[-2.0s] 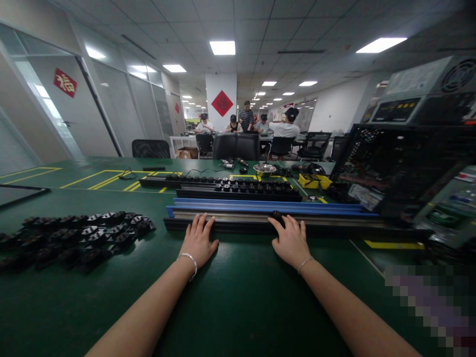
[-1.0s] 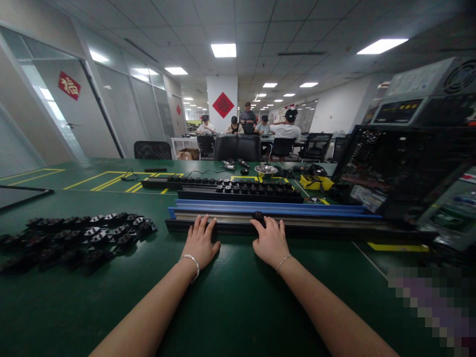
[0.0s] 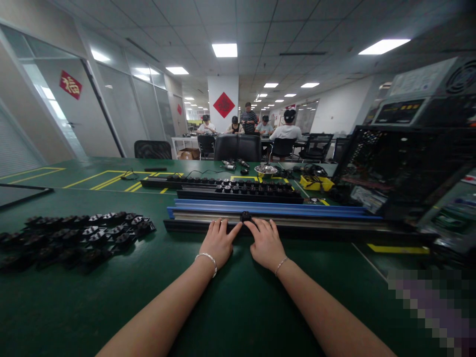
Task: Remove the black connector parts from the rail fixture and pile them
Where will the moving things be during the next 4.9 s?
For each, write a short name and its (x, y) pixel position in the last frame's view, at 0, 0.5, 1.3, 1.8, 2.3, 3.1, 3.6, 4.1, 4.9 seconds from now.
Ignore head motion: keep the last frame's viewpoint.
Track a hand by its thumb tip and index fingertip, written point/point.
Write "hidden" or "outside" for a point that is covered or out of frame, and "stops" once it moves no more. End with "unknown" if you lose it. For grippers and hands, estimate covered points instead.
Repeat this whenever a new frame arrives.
black connector part: (245, 216) (245, 216) (235, 216) (230, 215) (227, 215) (213, 215) (204, 214) (200, 214) (186, 213)
left hand: (228, 241)/(241, 223) (240, 237)/(251, 217) (234, 235)/(241, 219) (231, 232)/(236, 219) (229, 232)/(234, 217) (215, 234)/(220, 216) (207, 232)/(212, 216) (202, 231)/(207, 215) (188, 231)/(193, 214)
right hand: (256, 242)/(245, 223) (265, 238)/(258, 218) stops

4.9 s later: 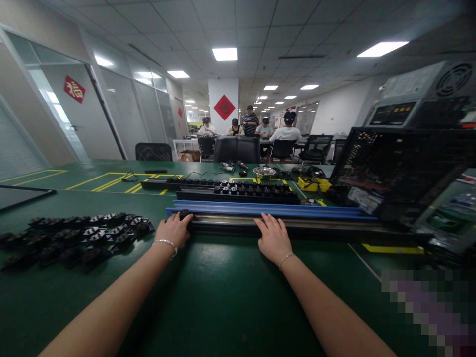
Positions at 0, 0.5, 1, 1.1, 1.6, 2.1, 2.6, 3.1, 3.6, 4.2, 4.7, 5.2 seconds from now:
black connector part: (184, 214) (178, 214) (171, 213) (171, 213) (167, 214) (159, 214) (143, 218) (141, 217) (150, 221) stops
left hand: (186, 231)/(192, 215) (181, 231)/(186, 215) (174, 231)/(179, 215) (174, 230)/(179, 215) (169, 230)/(174, 214) (164, 228)/(166, 213) (149, 229)/(150, 220) (142, 229)/(147, 219) (151, 223)/(151, 213) (209, 232)/(208, 216) (213, 243)/(205, 221) (213, 242)/(206, 220)
right hand: (264, 238)/(255, 220) (264, 238)/(255, 220) (264, 238)/(255, 220) (264, 238)/(255, 220) (264, 238)/(255, 220) (265, 237)/(255, 221) (265, 237)/(255, 221) (264, 237)/(255, 221) (263, 238)/(255, 220) (326, 213)/(334, 205) unknown

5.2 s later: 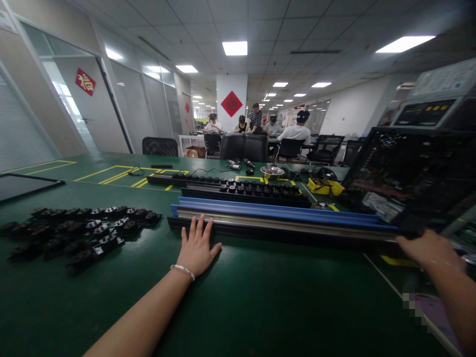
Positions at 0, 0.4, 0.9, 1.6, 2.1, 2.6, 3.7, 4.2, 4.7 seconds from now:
black connector part: (411, 235) (406, 233) (400, 233) (392, 232) (381, 231) (365, 229) (346, 227) (335, 226) (326, 225)
right hand: (397, 229)/(424, 230) (395, 231)/(410, 235) unknown

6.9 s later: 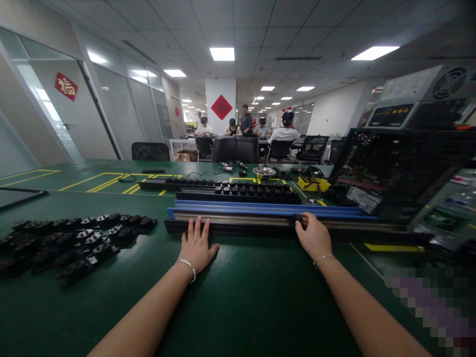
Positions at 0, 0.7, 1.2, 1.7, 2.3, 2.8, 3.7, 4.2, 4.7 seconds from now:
black connector part: (299, 219) (289, 218) (279, 219) (274, 219) (266, 217) (262, 217) (257, 218) (255, 218) (252, 218)
right hand: (298, 222)/(300, 215) (291, 224)/(293, 215) (286, 227)/(284, 220) (281, 228)/(279, 220) (276, 231)/(271, 219) (272, 232)/(267, 219) (276, 237)/(266, 218) (278, 236)/(270, 219) (278, 236)/(270, 220)

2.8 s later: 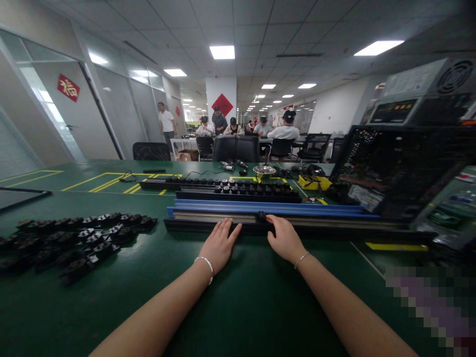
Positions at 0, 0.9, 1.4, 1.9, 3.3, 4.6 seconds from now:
black connector part: (261, 216) (257, 217) (254, 217) (251, 217) (239, 215) (216, 214)
left hand: (228, 241)/(240, 225) (249, 229)/(264, 217) (251, 229)/(261, 220) (253, 229)/(258, 219) (241, 227)/(244, 218) (217, 230)/(223, 216)

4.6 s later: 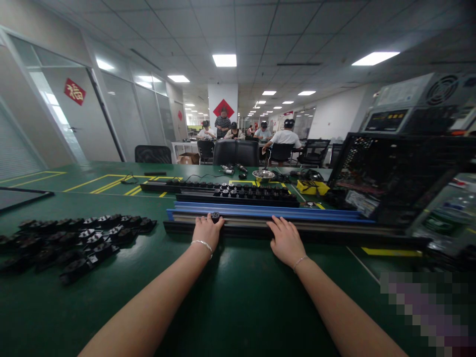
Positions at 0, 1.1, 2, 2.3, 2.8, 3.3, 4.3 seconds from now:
black connector part: (215, 216) (189, 215) (181, 215) (177, 215) (174, 214) (171, 214) (168, 214)
left hand: (216, 232)/(221, 219) (189, 234)/(196, 217) (181, 233)/(188, 216) (177, 233)/(184, 216) (174, 232)/(181, 216) (171, 233)/(178, 215) (168, 232)/(174, 215)

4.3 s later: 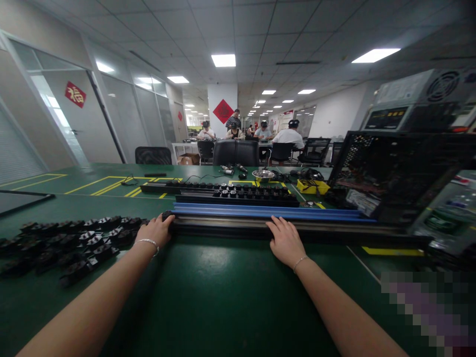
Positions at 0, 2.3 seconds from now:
left hand: (168, 233)/(174, 216) (191, 202)/(194, 197)

